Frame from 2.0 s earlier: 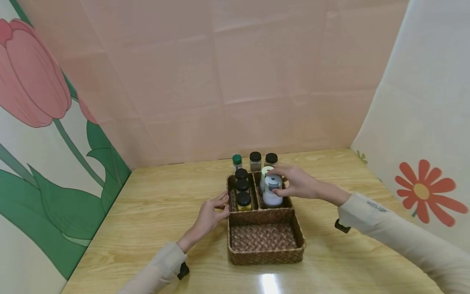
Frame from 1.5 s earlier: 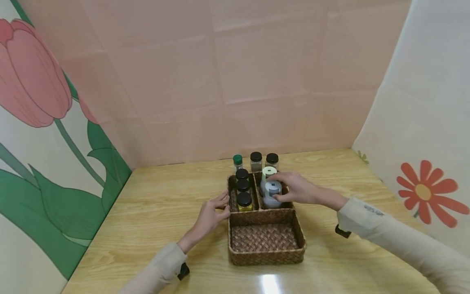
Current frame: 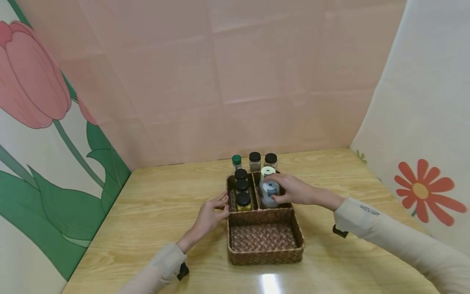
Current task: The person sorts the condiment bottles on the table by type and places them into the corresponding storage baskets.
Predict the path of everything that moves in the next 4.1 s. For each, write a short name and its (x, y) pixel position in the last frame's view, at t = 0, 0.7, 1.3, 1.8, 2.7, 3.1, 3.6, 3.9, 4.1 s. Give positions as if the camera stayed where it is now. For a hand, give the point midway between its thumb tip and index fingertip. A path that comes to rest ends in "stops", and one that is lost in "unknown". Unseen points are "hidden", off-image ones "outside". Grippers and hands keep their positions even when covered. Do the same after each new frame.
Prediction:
right hand: (278, 189) (277, 189) (278, 185) (281, 181) (283, 179) (285, 176) (286, 172) stops

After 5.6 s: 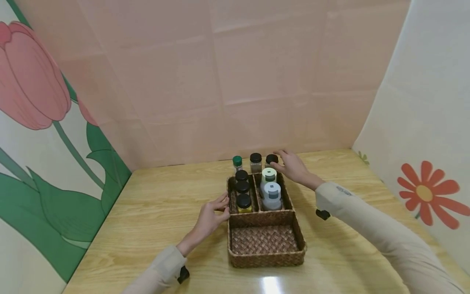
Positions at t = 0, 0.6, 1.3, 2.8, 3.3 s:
black-lidded jar of beige spice: (272, 163) (272, 162) (272, 162) (282, 158) (284, 153)
right hand: (284, 158) (281, 161) (281, 161) (294, 149) (297, 144)

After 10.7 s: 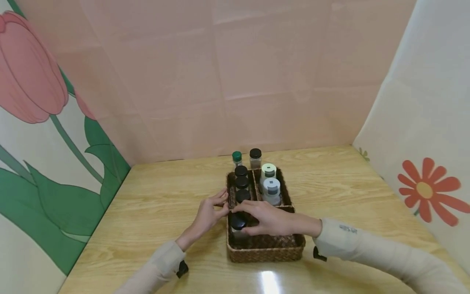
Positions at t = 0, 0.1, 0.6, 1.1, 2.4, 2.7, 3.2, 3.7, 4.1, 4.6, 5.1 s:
right hand: (248, 221) (248, 221) (253, 218) (256, 215) (264, 207) (264, 200) (266, 191) (267, 183) (269, 178) (273, 170) (273, 163)

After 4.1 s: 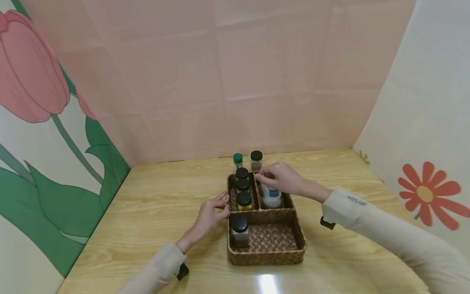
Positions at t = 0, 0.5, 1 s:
right hand: (270, 180) (275, 172) (274, 165)

